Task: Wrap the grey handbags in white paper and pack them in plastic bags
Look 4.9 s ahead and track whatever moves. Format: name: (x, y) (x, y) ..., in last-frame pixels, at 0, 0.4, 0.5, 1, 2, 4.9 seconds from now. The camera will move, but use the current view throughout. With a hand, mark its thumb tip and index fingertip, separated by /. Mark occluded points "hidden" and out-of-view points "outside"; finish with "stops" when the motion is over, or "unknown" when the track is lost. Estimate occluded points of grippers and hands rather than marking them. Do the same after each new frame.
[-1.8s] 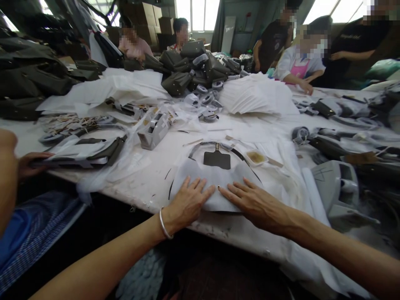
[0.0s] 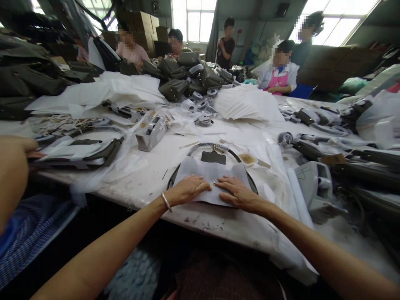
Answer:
white wrapping paper sheet: (211, 180) (209, 182) (209, 182) (213, 184) (212, 184) (209, 189)
left hand: (208, 191)/(211, 191) (211, 195)/(207, 186) (212, 195)/(207, 185) (212, 178)/(214, 172) (207, 172)/(208, 169) (199, 168)/(200, 165)
right hand: (219, 194)/(215, 185) (203, 173)/(206, 172) (207, 174)/(207, 171) (216, 174)/(212, 170) (215, 161)/(220, 152) (211, 167)/(212, 168)

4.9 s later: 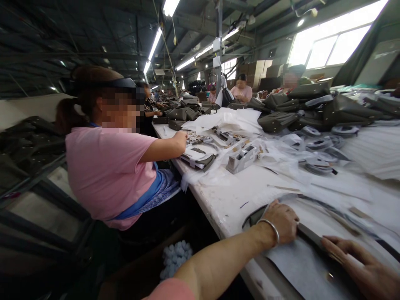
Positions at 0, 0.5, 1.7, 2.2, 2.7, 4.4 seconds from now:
grey handbag with gold clasp: (316, 254) (330, 269) (330, 274) (327, 267) (334, 262) (341, 292)
white wrapping paper sheet: (309, 271) (323, 283) (324, 288) (321, 274) (325, 268) (333, 291)
left hand: (297, 226)/(298, 223) (312, 248)/(333, 270) (324, 299)/(336, 298) outside/(337, 295) (280, 245)/(300, 241) (287, 279)/(300, 265)
right hand: (326, 241)/(326, 244) (321, 244)/(322, 239) (335, 282)/(320, 273) (328, 271)/(326, 275) outside/(334, 263) unknown

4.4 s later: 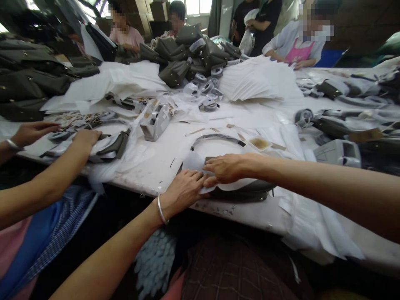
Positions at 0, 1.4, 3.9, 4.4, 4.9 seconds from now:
long white paper strip: (322, 183) (322, 183) (322, 183) (322, 183) (333, 190)
left hand: (206, 192)/(209, 179) (222, 189)/(224, 184) (221, 195)/(228, 183) (222, 198)/(228, 185) (218, 193)/(231, 182)

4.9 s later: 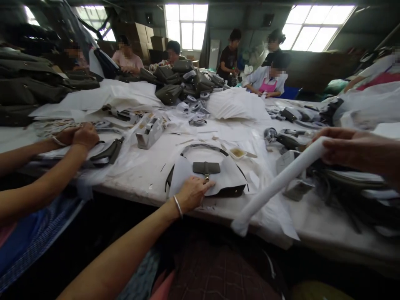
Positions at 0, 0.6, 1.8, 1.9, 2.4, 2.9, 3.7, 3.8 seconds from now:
grey handbag with gold clasp: (206, 175) (208, 177) (206, 175) (207, 175) (207, 175) (207, 174) (206, 168) (206, 166)
white wrapping paper sheet: (206, 180) (208, 180) (205, 182) (206, 182) (206, 183) (206, 180) (206, 171) (205, 169)
long white paper strip: (281, 182) (226, 193) hidden hidden hidden hidden hidden hidden
left hand: (202, 192)/(214, 182) (207, 196)/(217, 182) (198, 189)/(203, 183) (193, 188)/(199, 182) (190, 191)/(203, 185) (208, 191)/(210, 183) (203, 184)/(210, 173) (205, 185)/(212, 171)
right hand: (310, 138)/(307, 145) (239, 195)/(246, 193) (231, 190)/(214, 181) (231, 189)/(213, 182) (227, 189)/(214, 183) (224, 191)/(215, 183) (223, 178)/(212, 169) (220, 178)/(212, 169)

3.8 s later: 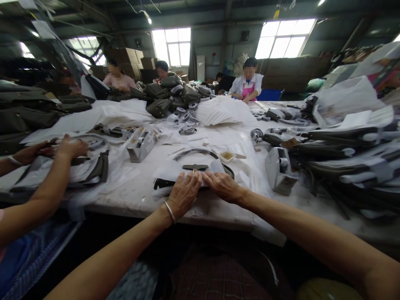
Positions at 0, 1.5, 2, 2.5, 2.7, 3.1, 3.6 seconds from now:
white wrapping paper sheet: (195, 175) (190, 179) stops
wide white paper strip: hidden hidden (196, 139) (204, 133) (190, 152) (205, 160) hidden
right hand: (210, 182)/(201, 174) (212, 140)/(214, 143) (198, 139)/(193, 137) (206, 136)/(208, 135) (201, 155)/(205, 156) (205, 161)/(204, 161) (212, 164)/(207, 168)

